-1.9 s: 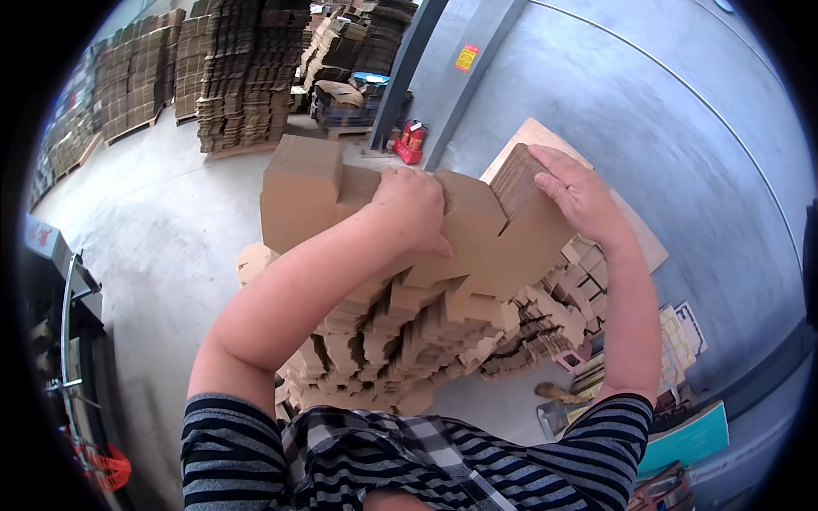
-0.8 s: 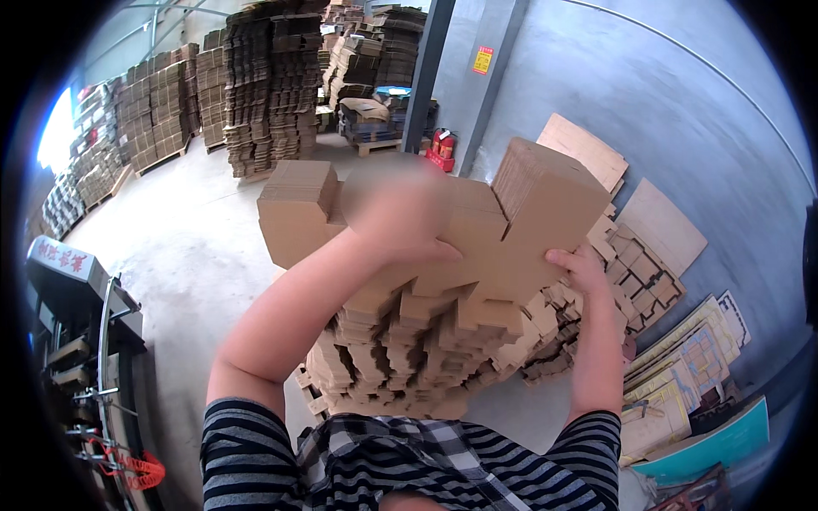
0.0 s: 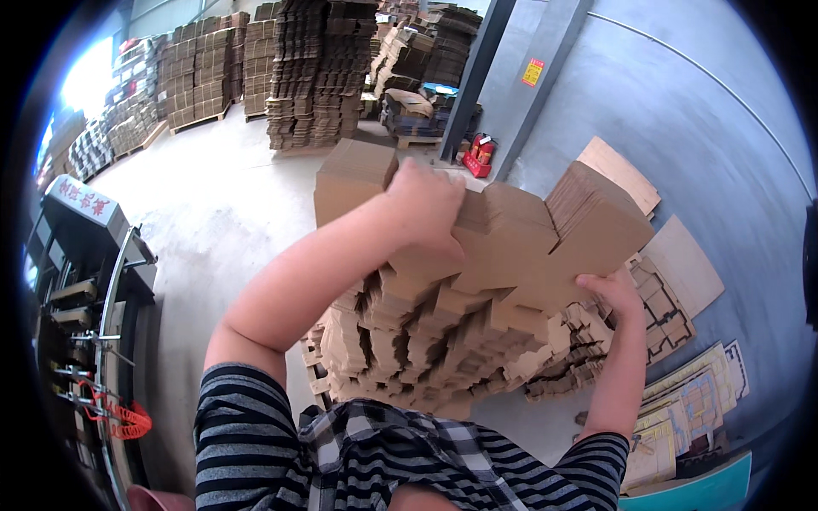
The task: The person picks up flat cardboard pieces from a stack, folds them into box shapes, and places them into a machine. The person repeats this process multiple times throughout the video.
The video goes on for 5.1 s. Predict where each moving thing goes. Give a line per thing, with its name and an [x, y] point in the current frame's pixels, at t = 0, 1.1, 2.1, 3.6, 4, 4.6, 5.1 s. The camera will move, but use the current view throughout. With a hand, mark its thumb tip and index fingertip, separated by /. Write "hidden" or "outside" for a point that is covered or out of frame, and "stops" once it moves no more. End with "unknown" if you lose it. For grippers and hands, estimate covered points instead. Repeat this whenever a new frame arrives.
bundle of flat brown cardboard blanks: [479, 243] [480, 236] [572, 134] [556, 163] [596, 179] [649, 232] [628, 225]
left hand: [455, 253]/[444, 197] [445, 258]/[441, 203] [477, 206]/[522, 132] [459, 198]/[439, 173] [446, 195]/[453, 188] [504, 290]/[495, 281] [460, 327]/[467, 325]
right hand: [577, 280]/[583, 249] [492, 247]/[486, 187] [557, 102]/[578, 78] [591, 177]/[576, 164] [640, 205]/[618, 191] [684, 262]/[667, 242] [671, 249]/[655, 230]

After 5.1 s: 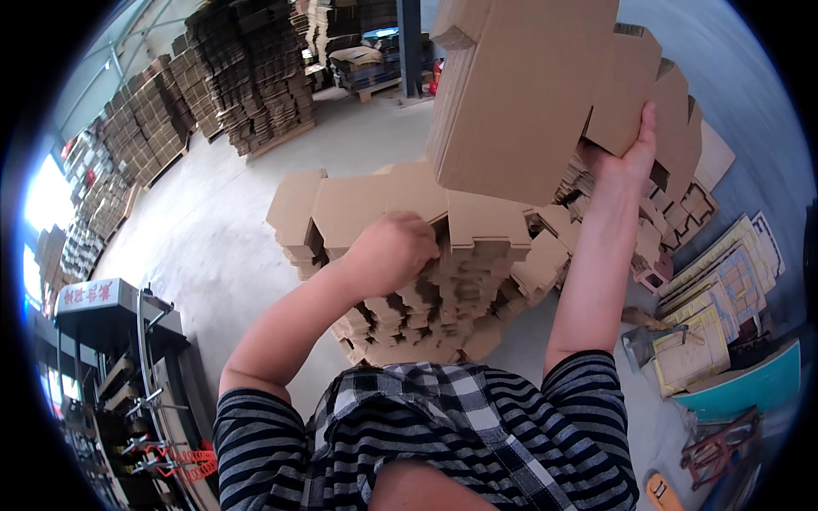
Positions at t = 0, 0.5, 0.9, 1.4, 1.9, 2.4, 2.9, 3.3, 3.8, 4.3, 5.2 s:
bundle of flat brown cardboard blanks: [588, 89] [444, 81] [276, 188] [149, 422] [150, 476] [135, 465] [108, 455] [96, 454] [97, 455] [106, 457] [112, 460]
left hand: [424, 259]/[432, 255] [361, 305]/[351, 268] [317, 336]/[264, 271] [235, 451]/[217, 425] outside/[197, 510] outside outside outside outside outside outside
right hand: [652, 105]/[625, 88] [544, 70]/[518, 59] [461, 107]/[437, 103] [213, 337]/[190, 319] [141, 435]/[140, 430] [124, 437]/[127, 438] [93, 430]/[98, 432] [83, 436]/[88, 438] [83, 439]/[88, 438] [94, 448]/[99, 446] [102, 457]/[113, 446]

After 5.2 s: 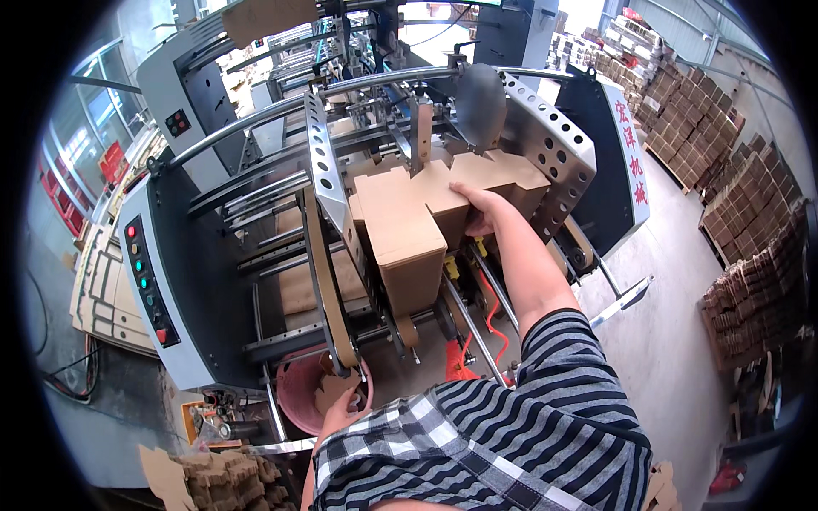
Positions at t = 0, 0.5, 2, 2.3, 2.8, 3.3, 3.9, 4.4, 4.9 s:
left hand: [368, 411]/[352, 390] [370, 416]/[358, 395] [376, 407]/[368, 388] [372, 415]/[363, 393] [380, 407]/[373, 387] [382, 409]/[373, 390] [382, 414]/[372, 394] [383, 415]/[370, 394] outside/[317, 506]
right hand: [451, 184]/[468, 207] [449, 179]/[448, 188] [459, 179]/[460, 201] [521, 178]/[535, 200] [515, 161]/[525, 188] [517, 159]/[523, 187] [506, 192]/[497, 217] [489, 221]/[497, 220] [426, 379]/[404, 368]

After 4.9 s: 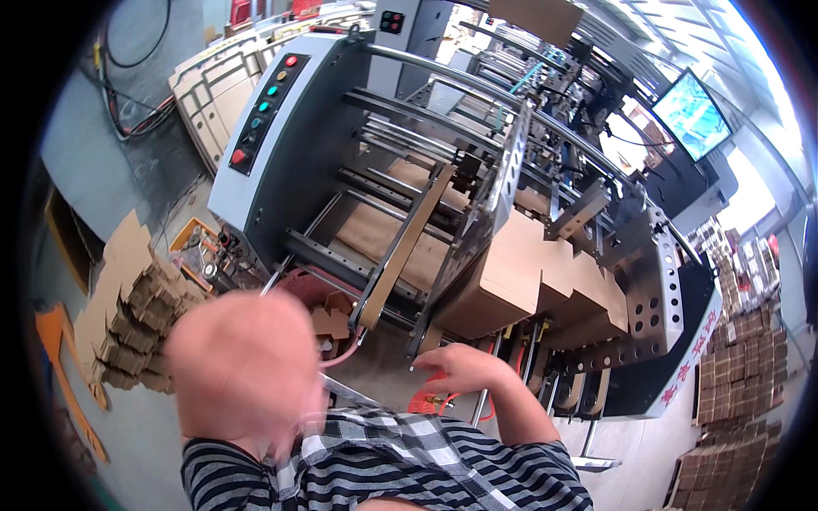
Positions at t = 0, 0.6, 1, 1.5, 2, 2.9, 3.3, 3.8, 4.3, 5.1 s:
right hand: [428, 390]/[417, 366] [349, 428]/[336, 406] [298, 451]/[286, 429] [230, 476]/[218, 465] [181, 468]/[177, 468] [182, 503]/[181, 505] outside unknown

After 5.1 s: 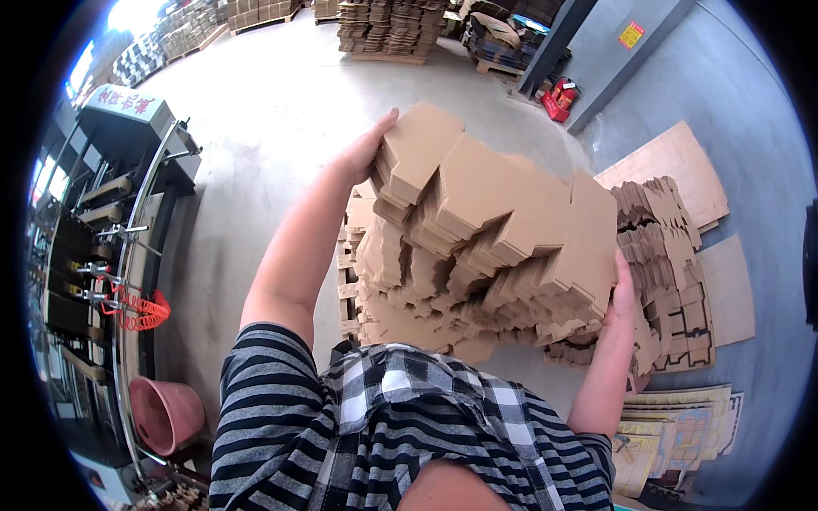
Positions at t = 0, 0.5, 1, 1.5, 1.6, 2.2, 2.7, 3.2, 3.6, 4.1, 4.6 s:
bundle of flat brown cardboard blanks: [498, 204] [498, 213] [506, 200] [528, 195] [521, 199] [515, 218] [518, 217] [527, 214] [523, 211] [536, 216] [533, 214]
left hand: [395, 108]/[404, 131] [387, 117]/[402, 139] [365, 117]/[393, 129] [385, 118]/[395, 76] [388, 145]/[390, 80] [392, 189]/[382, 99] [393, 191]/[388, 99] [408, 183]/[401, 101] [475, 206]/[470, 63] [517, 243]/[521, 153] [509, 238]/[519, 158]
right hand: [621, 251]/[599, 247] [616, 250]/[593, 248] [636, 240]/[616, 232] [638, 269]/[637, 242] [621, 277]/[633, 246] [607, 293]/[622, 256] [602, 294]/[613, 260] [611, 278]/[623, 243] [609, 280]/[621, 246] [603, 280]/[613, 244] [603, 277]/[610, 239]

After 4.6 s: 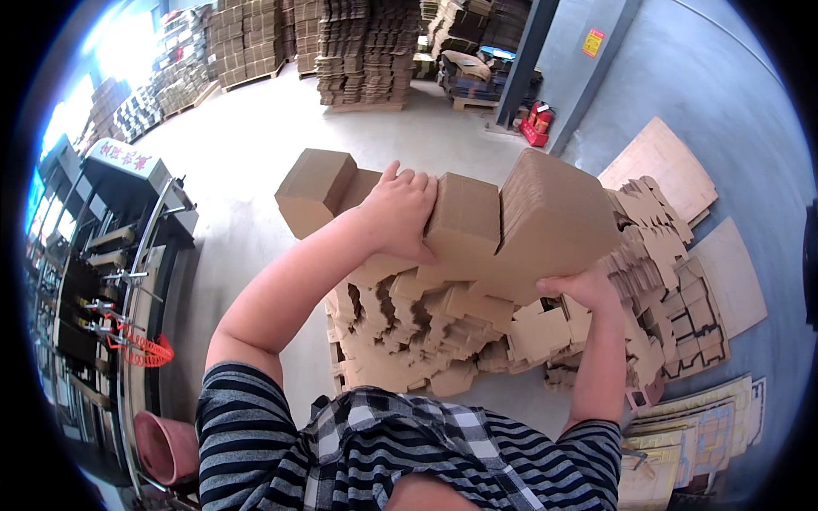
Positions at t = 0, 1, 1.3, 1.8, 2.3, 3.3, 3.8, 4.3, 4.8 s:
left hand: [428, 260]/[430, 181] [432, 253]/[432, 189] [428, 254]/[431, 188] [422, 254]/[433, 184] [425, 251]/[432, 185] [418, 252]/[428, 181] [412, 249]/[424, 179] [418, 246]/[428, 181] [425, 246]/[435, 186]
right hand: [544, 285]/[549, 245] [553, 281]/[564, 237] [623, 203]/[626, 155] [545, 191]/[534, 188] [575, 155]/[571, 151] [605, 207]/[599, 168] [561, 275]/[574, 209] [525, 282]/[545, 231] [541, 278]/[555, 237]

